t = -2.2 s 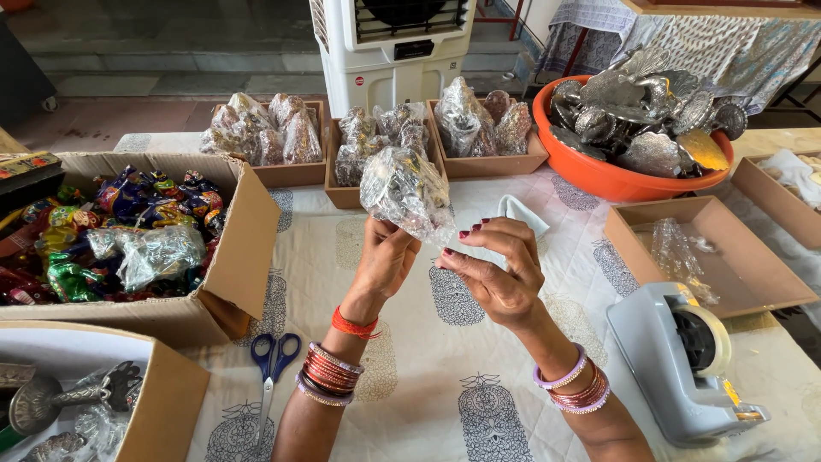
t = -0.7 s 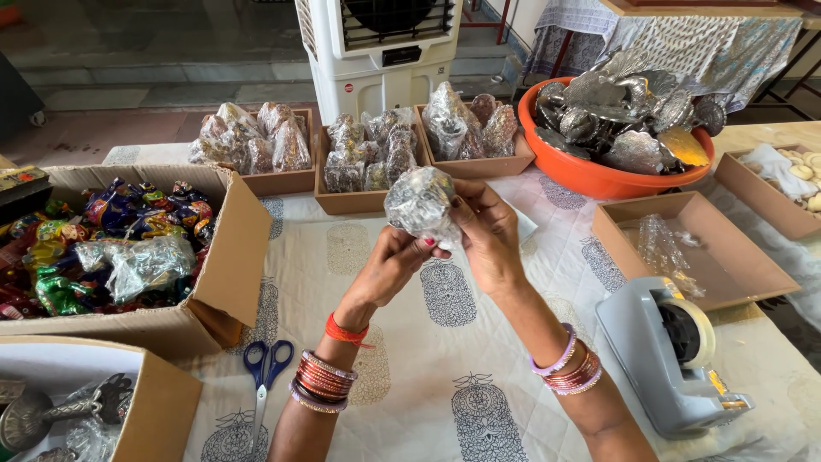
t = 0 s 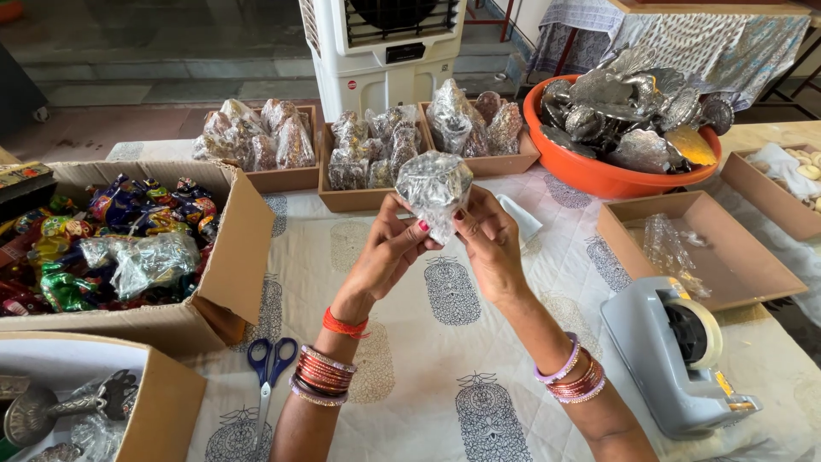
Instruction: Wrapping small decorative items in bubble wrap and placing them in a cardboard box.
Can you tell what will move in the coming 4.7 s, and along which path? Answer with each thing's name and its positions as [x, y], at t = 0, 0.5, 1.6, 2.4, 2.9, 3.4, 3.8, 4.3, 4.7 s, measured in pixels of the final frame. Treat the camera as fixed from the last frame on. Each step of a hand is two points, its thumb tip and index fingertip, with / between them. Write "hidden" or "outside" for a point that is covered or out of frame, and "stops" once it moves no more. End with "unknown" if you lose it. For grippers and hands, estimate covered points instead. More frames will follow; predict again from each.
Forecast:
plastic-wrapped silver ornament with round base: [434, 193] [444, 173] [428, 191] [446, 184] [435, 179] [429, 184] [416, 182] [391, 174] [403, 182]
left hand: [424, 222]/[420, 203] [415, 207]/[420, 200] [410, 222]/[416, 205] [424, 219]/[432, 214] [433, 217]/[425, 199] [429, 225]/[421, 215] [414, 221]/[399, 213] [411, 215]/[394, 220] [419, 227]/[407, 221]
right hand: [460, 216]/[456, 188] [452, 196]/[461, 193] [441, 242]/[437, 231] [442, 222]/[455, 229] [453, 207]/[465, 206] [442, 218]/[453, 218] [437, 217]/[434, 211] [417, 215]/[414, 204] [428, 219]/[433, 214]

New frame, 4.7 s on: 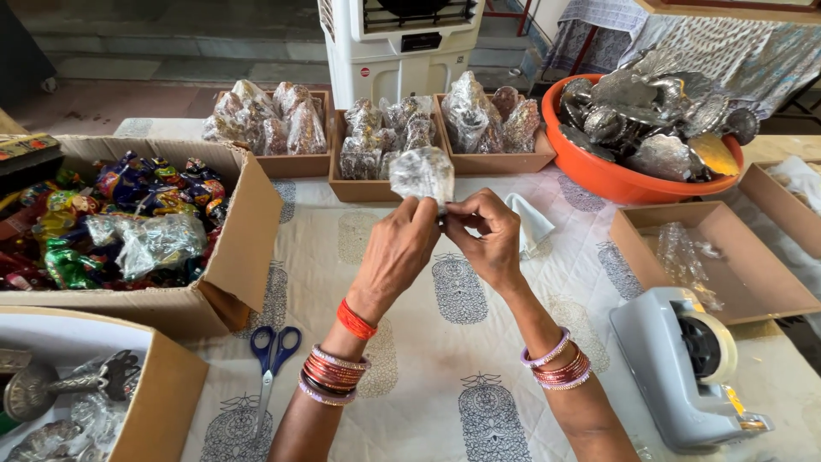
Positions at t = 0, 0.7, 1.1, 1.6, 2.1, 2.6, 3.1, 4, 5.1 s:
plastic-wrapped silver ornament with round base: [422, 177] [426, 184] [414, 181] [412, 192] [411, 209] [417, 205] [416, 210] [425, 214] [424, 214]
left hand: [436, 224]/[425, 218] [410, 192]/[428, 208] [407, 199]/[420, 205] [412, 218]/[418, 218] [419, 232]/[422, 231] [425, 229]/[425, 230] [417, 231]/[412, 215] [428, 235]/[421, 227] [428, 237]/[421, 227]
right hand: [445, 216]/[451, 211] [437, 220]/[446, 217] [429, 222]/[433, 204] [431, 226]/[431, 215] [429, 238]/[434, 233] [433, 231]/[440, 228] [441, 229]/[445, 209] [498, 121]/[495, 99] [504, 130]/[500, 105]

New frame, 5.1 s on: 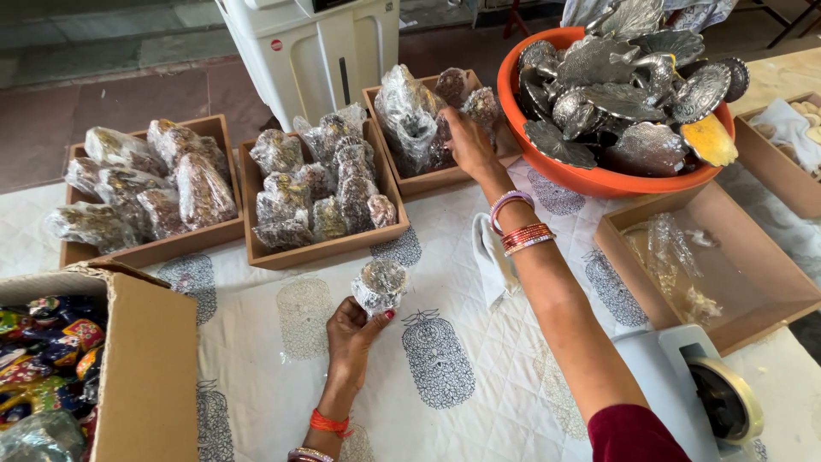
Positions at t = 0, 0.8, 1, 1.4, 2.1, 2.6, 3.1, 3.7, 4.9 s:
plastic-wrapped silver ornament with round base: [380, 287] [379, 286] [376, 288] [388, 276] [468, 123] [466, 130] [468, 138] [483, 136] [483, 136]
left hand: [390, 314]/[379, 300] [390, 314]/[379, 300] [387, 312]/[377, 300] [404, 315]/[389, 286] [393, 306]/[393, 299] stops
right hand: [454, 139]/[445, 112] [436, 147]/[429, 117] [376, 321]/[343, 255] [399, 294]/[371, 259] [472, 142]/[465, 107] [473, 152]/[479, 112] [475, 155]/[485, 118] [504, 106]/[491, 80] [489, 140]/[488, 119]

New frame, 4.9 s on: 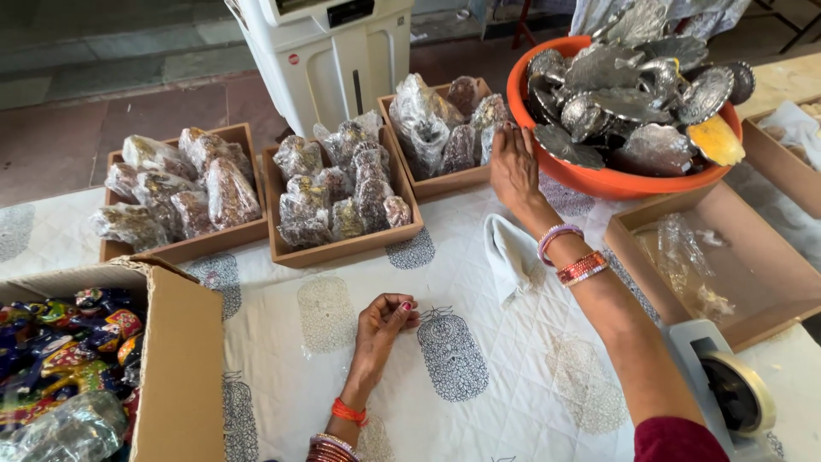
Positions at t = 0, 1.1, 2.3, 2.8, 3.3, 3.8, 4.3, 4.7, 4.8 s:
plastic-wrapped hollow silver vase: [430, 145] [430, 145] [430, 145] [430, 145] [430, 145] [425, 146] [426, 144] [431, 339] [445, 364]
plastic-wrapped brownish figurine: [458, 149] [458, 149] [464, 140] [470, 138] [471, 134] [474, 133] stops
left hand: [407, 304]/[412, 303] [410, 304]/[415, 303] [409, 302]/[415, 301] [409, 303]/[415, 302] [409, 304]/[415, 303] [408, 304]/[414, 302] [411, 306]/[413, 298] [475, 359]/[405, 302] [476, 368]/[413, 311]
right hand: [503, 150]/[503, 129] [512, 140]/[511, 107] [444, 161]/[438, 142] [462, 134]/[441, 118] [454, 136]/[427, 112] [426, 160]/[423, 124] [432, 135]/[439, 128] [442, 345]/[438, 312] [446, 375]/[452, 330]

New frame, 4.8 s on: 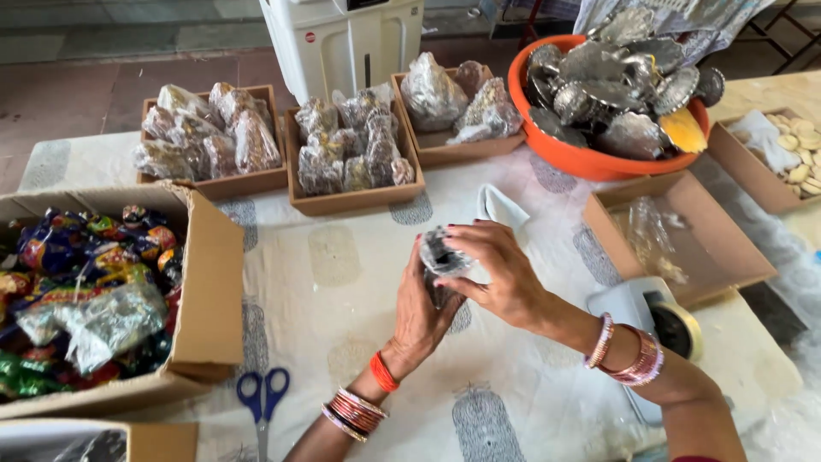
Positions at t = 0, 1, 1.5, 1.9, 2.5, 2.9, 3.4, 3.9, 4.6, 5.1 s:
plastic-wrapped hollow silver vase: [444, 261] [488, 326] [492, 331] [479, 315] [493, 321] [494, 325] [497, 323] [493, 325] [480, 318] [482, 318]
strip of clear tape: hidden hidden hidden hidden hidden [729, 388] [741, 394] [743, 408] [737, 405] [735, 401]
left hand: [466, 294]/[417, 238] [465, 340]/[501, 339] [492, 360]/[502, 353] [485, 349]/[489, 312] [469, 339]/[500, 333] [473, 343]/[502, 335] [476, 341]/[502, 335] [476, 344]/[500, 337] [461, 338]/[483, 332] [465, 339]/[487, 331]
right hand: [442, 284]/[451, 240] [507, 365]/[497, 353] [516, 396]/[501, 348] [618, 344]/[605, 319] [729, 400]/[715, 385] [776, 397]/[743, 385] [763, 429]/[752, 406] [725, 425]/[732, 402] [721, 427]/[726, 400] [720, 425]/[741, 402]

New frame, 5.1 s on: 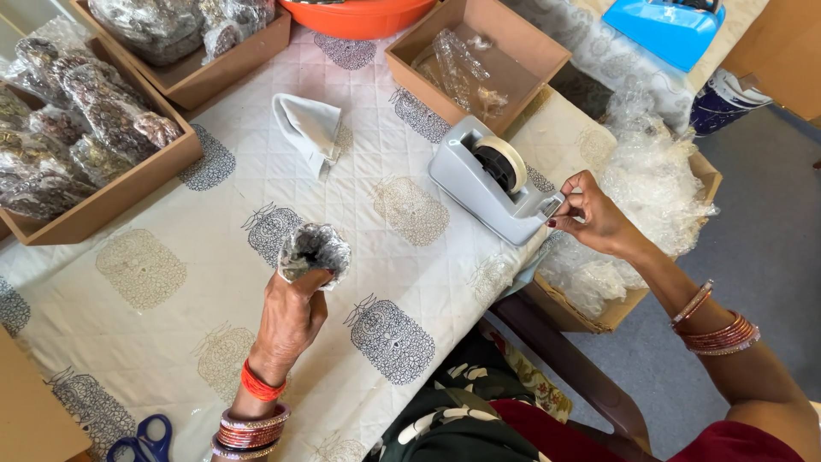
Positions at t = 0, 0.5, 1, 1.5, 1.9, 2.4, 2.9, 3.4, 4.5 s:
plastic-wrapped hollow silver vase: [314, 257] [313, 255] [316, 255] [309, 256] [321, 261] [323, 257] [307, 275] [305, 271] [286, 263]
strip of clear tape: [559, 198] [562, 203] [555, 201] [581, 206] [468, 227] [350, 262] [309, 262] [309, 254] hidden
left hand: [314, 283]/[320, 269] [312, 282]/[319, 269] [314, 281]/[323, 267] [310, 282]/[316, 269] [317, 294]/[329, 277] [329, 285]/[338, 274] [331, 289]/[336, 288] [333, 284]/[338, 284] [312, 273]/[327, 274]
right hand: [555, 223]/[563, 196] [554, 228]/[557, 203] [551, 221]/[555, 195] [590, 226]/[592, 193] [485, 238]/[468, 222] [384, 277]/[348, 250] [333, 278]/[305, 248] [327, 274]/[301, 239] [332, 238]/[252, 177]

